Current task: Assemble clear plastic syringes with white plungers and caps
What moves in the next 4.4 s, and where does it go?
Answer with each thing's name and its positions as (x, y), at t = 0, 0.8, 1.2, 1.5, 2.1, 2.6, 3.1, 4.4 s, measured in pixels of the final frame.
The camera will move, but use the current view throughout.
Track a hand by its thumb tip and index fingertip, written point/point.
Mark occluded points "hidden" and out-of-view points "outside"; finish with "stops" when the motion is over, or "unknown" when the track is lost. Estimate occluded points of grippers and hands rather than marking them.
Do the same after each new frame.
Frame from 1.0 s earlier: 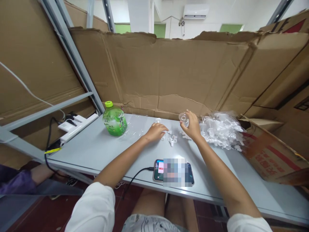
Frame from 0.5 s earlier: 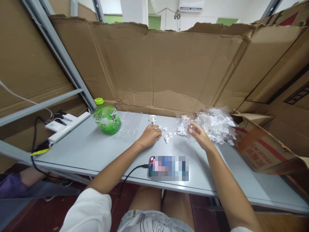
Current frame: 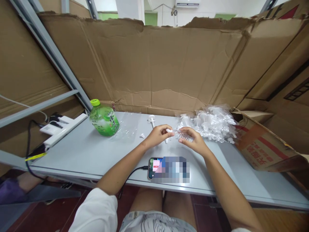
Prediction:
clear syringe barrel: (184, 137) (180, 138) (181, 140) (181, 141) (183, 142) (184, 144) (181, 142) (181, 144)
white nozzle tip: (169, 131) (168, 135) (169, 136) (168, 136) (170, 139) stops
left hand: (175, 134)/(172, 132) (171, 139)/(172, 135) (172, 139)/(171, 135) (172, 139)/(171, 137) (173, 143)/(171, 142) (174, 146)/(174, 140) (173, 139)/(169, 138) (173, 142)/(174, 138)
right hand: (179, 141)/(180, 132) (176, 144)/(176, 135) (177, 144)/(177, 136) (178, 146)/(176, 136) (179, 147)/(178, 138) (180, 146)/(178, 141) (177, 146)/(175, 138) (176, 149)/(175, 142)

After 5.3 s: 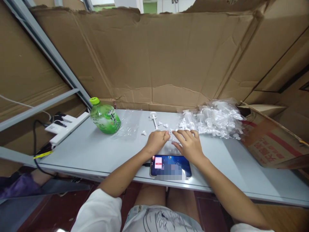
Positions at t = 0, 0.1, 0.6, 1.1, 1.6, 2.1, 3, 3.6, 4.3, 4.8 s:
clear syringe barrel: (177, 138) (177, 137) (178, 135) (179, 134) (179, 134) (183, 138) (183, 140) (183, 140) (183, 138) (182, 137)
left hand: (168, 132)/(166, 141) (168, 131)/(166, 142) (172, 131)/(172, 136) (172, 132)/(170, 136) (174, 136)/(172, 131) (173, 140)/(173, 136) (173, 136)/(173, 137) (171, 132)/(170, 136) (173, 137)/(171, 137) (173, 134)/(170, 135)
right hand: (175, 140)/(173, 133) (177, 138)/(172, 134) (179, 136)/(173, 131) (180, 136)/(174, 131) (178, 138)/(178, 128) (178, 141)/(178, 135) (178, 139)/(178, 139) (179, 139)/(179, 138) (178, 139)/(179, 139) (176, 141)/(178, 133)

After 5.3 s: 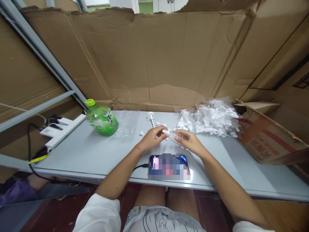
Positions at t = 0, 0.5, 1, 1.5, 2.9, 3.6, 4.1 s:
clear syringe barrel: (178, 136) (188, 127) (187, 127) (189, 125) (182, 132) (180, 130) (183, 129)
white plunger with cap: (151, 119) (150, 116) (152, 118) (164, 118) (168, 135) (154, 133) (169, 130)
white nozzle tip: (166, 132) hidden hidden hidden (199, 128) (196, 130) (198, 129)
left hand: (168, 135)/(168, 133) (158, 126)/(161, 126) (155, 124)/(151, 123) (158, 125)/(158, 125) (173, 141)/(171, 129) (177, 146)/(184, 146) (166, 132)/(167, 123)
right hand: (176, 136)/(174, 133) (185, 130)/(184, 122) (184, 129)/(185, 125) (190, 127)/(193, 123) (182, 134)/(183, 127) (178, 129)/(179, 137) (185, 128)/(182, 128)

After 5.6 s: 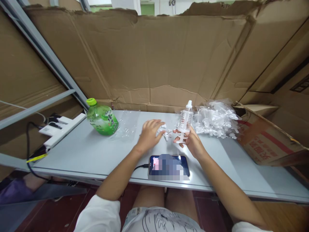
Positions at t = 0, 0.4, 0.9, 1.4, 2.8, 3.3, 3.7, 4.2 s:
clear syringe barrel: (184, 121) (186, 119) (183, 119) (169, 131) hidden (140, 137) (141, 138) (182, 127)
white plunger with cap: (181, 136) (188, 134) (188, 132) (179, 137) hidden (148, 135) (152, 130) (191, 118)
white nozzle tip: (189, 104) (183, 103) (176, 106) (158, 123) hidden hidden hidden hidden
clear plastic bag: (127, 124) (128, 121) (138, 131) (139, 130) (155, 138) (145, 133) (150, 127) (194, 106)
left hand: (164, 131)/(164, 124) (135, 129)/(131, 124) (140, 130)/(143, 127) (139, 146)/(140, 143) (151, 130)/(152, 130) (143, 120)/(143, 122) (142, 103)/(140, 105) (154, 98)/(154, 104)
right hand: (185, 132)/(181, 125) (190, 130)/(188, 124) (185, 128)/(184, 122) (175, 142)/(174, 130) (157, 136)/(157, 120) (161, 133)/(161, 120) (157, 149)/(163, 116) (181, 128)/(185, 112)

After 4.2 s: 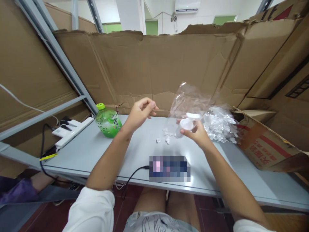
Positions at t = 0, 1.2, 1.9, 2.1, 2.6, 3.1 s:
clear syringe barrel: (181, 130) (197, 128) hidden hidden hidden hidden
white plunger with cap: (189, 122) (203, 125) (182, 137) (180, 138) (181, 137) (183, 136)
clear plastic bag: (188, 110) (202, 115) (168, 137) (165, 137) (165, 136) (169, 135)
bunch of small white nozzles: (165, 137) (179, 134) (146, 113) (148, 116) (156, 120) (167, 135)
left hand: (156, 104)/(156, 109) (180, 140)/(179, 138) (143, 100)/(149, 104) (146, 104)/(151, 107) (157, 111)/(158, 115) (157, 123)/(158, 117)
right hand: (180, 131)/(184, 116) (196, 130)/(201, 121) (184, 140)/(182, 132) (182, 141)/(179, 133) (182, 141)/(181, 133) (184, 141)/(183, 132)

